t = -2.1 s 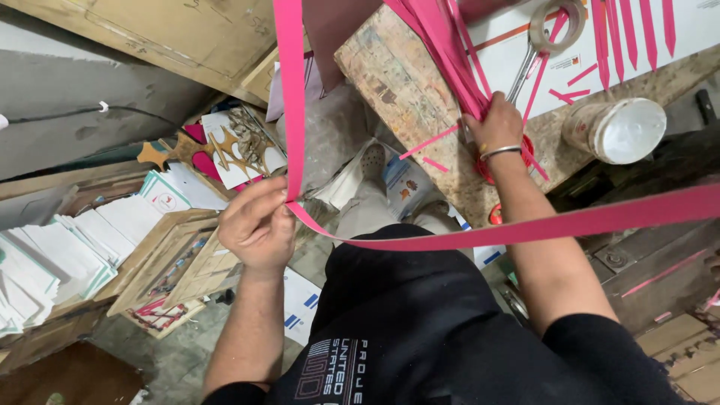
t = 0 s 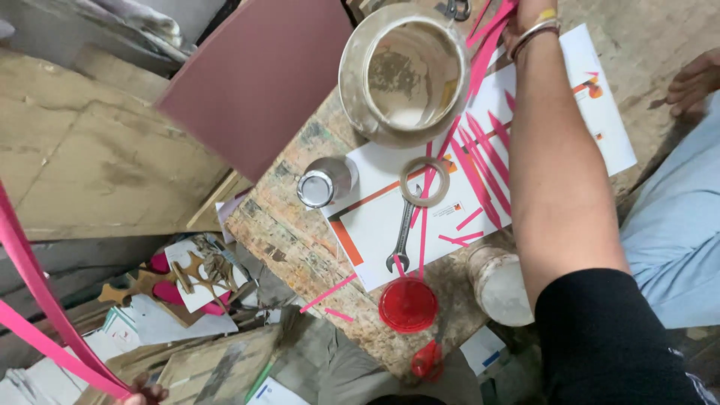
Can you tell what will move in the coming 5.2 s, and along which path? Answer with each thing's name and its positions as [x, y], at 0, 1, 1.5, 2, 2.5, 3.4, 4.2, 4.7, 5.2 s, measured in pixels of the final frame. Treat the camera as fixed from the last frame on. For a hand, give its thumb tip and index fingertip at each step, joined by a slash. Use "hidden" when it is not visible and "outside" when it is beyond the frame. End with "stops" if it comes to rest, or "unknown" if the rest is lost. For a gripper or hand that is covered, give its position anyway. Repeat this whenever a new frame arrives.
red-handled scissors: [432, 347] [439, 338] outside outside outside [316, 369] [326, 333] [344, 336] [427, 337]
few long pink strips: [39, 309] hidden outside [282, 364] [255, 396] [304, 358] [367, 313] [377, 306] [367, 324]
left hand: [107, 396]/[116, 383] outside outside/[263, 401] [275, 365]/[278, 360] [261, 384]/[269, 377] [295, 351]/[295, 357] [322, 314]/[323, 319] [319, 306]/[319, 312] [311, 326]/[316, 315]
right hand: outside [425, 347]/[442, 354] outside outside outside [311, 400]/[323, 389] [321, 343]/[330, 352] [336, 351]/[347, 357] [415, 358]/[426, 356]

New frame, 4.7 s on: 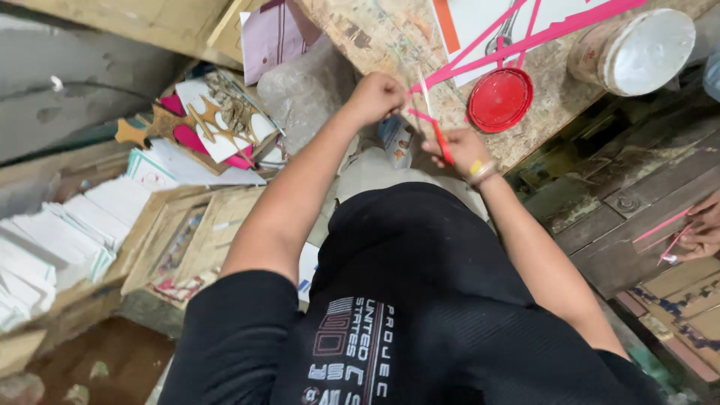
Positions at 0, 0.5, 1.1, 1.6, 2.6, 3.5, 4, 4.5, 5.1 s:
red-handled scissors: [435, 126] [499, 140] [512, 139] stops
few long pink strips: [523, 45] [544, 36] stops
bunch of short pink strips: hidden [401, 103] [421, 117] [467, 137] [471, 128] [490, 147] [466, 129] [476, 145] [472, 131]
left hand: [400, 103]/[399, 111] [405, 113]/[407, 102] [422, 126]/[428, 109] [455, 139]/[457, 119] [423, 74]/[419, 71] outside [462, 122]/[463, 118] outside [430, 77]/[429, 75]
right hand: [425, 143]/[432, 152] [485, 163]/[494, 163] [485, 153]/[500, 154] [467, 138]/[453, 127] [468, 121]/[466, 116] [494, 150]/[487, 139] [462, 131]/[462, 117] [483, 136]/[472, 132] [472, 130]/[473, 123]

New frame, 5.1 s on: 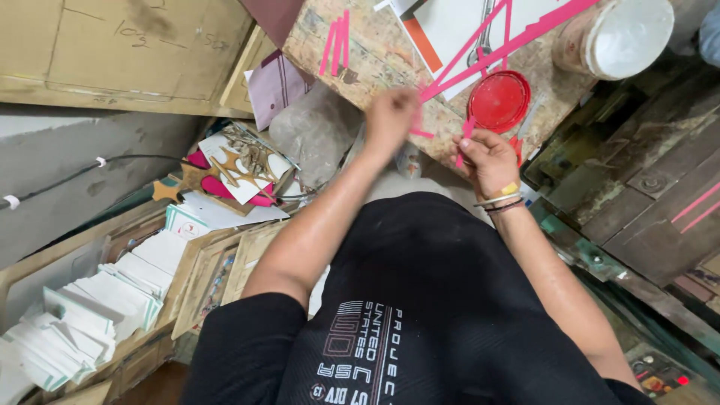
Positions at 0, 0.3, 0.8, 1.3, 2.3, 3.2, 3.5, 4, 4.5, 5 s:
few long pink strips: [512, 45] [512, 45] [512, 42] [520, 93] outside outside outside outside outside outside
bunch of short pink strips: [465, 143] [492, 164] [496, 182] [463, 177] hidden hidden hidden hidden hidden hidden
short pink strip: [417, 113] [387, 53] [379, 73] stops
left hand: [417, 100]/[416, 97] [412, 78]/[405, 60] [423, 93]/[426, 92] [459, 176]/[463, 168] [643, 307]/[662, 301] [698, 310]/[708, 301] [643, 255]/[648, 251] [638, 250]/[647, 243] [630, 245]/[644, 240] outside
right hand: [465, 142]/[465, 135] [491, 164]/[490, 157] [497, 183]/[498, 174] [473, 166]/[479, 156] [661, 294]/[677, 278] [699, 307]/[707, 298] [651, 263]/[660, 259] [636, 252]/[644, 249] [633, 251]/[639, 248] outside

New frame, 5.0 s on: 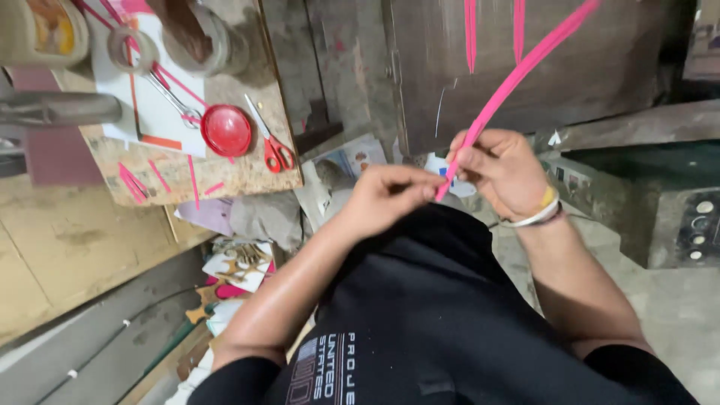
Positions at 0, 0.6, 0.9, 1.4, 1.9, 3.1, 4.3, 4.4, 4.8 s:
red-handled scissors: [271, 141] [271, 141] [271, 141] [272, 142] [265, 166] [206, 206] [223, 197] stops
few long pink strips: [512, 81] [412, 94] [287, 113] [74, 185] [59, 163] [134, 147] [194, 130] stops
left hand: [433, 192]/[440, 187] [373, 243]/[368, 226] [273, 260]/[256, 220] [104, 262]/[106, 255] [92, 239]/[98, 233] [166, 216]/[173, 215] [213, 197]/[218, 198] stops
right hand: [464, 149]/[457, 145] [390, 194]/[380, 179] [295, 233]/[274, 197] [259, 171]/[270, 163] [250, 192]/[255, 191] [197, 234]/[211, 224] [221, 215]/[233, 214] [223, 214]/[235, 213] [219, 214]/[238, 210]

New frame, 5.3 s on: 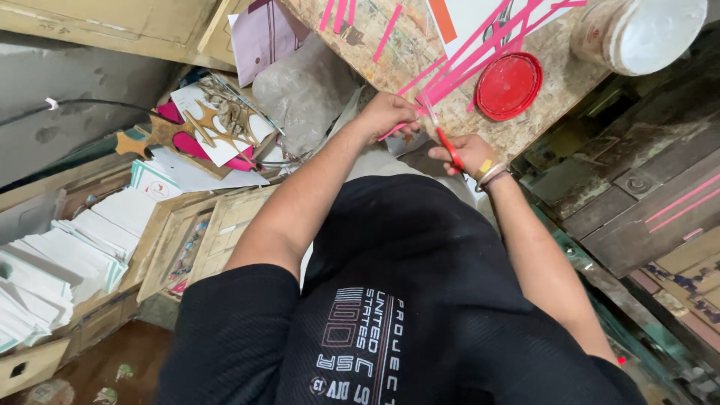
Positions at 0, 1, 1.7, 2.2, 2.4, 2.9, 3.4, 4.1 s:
red-handled scissors: [441, 133] [525, 117] stops
bunch of short pink strips: [399, 126] [469, 131] [480, 138] [483, 137] [479, 129] [477, 123] [483, 137] [459, 119]
left hand: [415, 114]/[417, 117] [474, 130]/[479, 113] [415, 61]/[411, 54] [412, 29]/[401, 12] [472, 124]/[471, 117] [469, 112]/[469, 101] [391, 12]/[379, 3] [460, 112]/[460, 99]
right hand: [431, 154]/[443, 164] [488, 124]/[462, 107] [481, 123]/[479, 115] [485, 134]/[486, 118] [476, 122]/[476, 109] [479, 112]/[477, 102] [491, 122]/[482, 115] [466, 111]/[463, 100]

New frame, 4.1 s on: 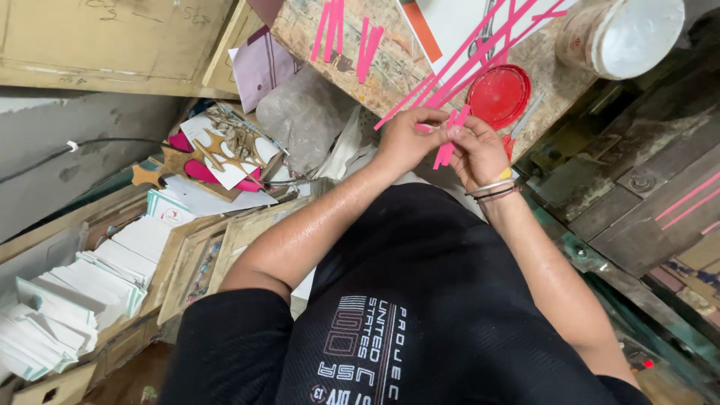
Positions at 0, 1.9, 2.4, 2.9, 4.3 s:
bunch of short pink strips: [450, 137] hidden hidden hidden [522, 239]
left hand: [450, 130]/[449, 118] [381, 108]/[380, 105] [363, 80]/[359, 81] [358, 139]/[354, 137] [436, 95]/[431, 92]

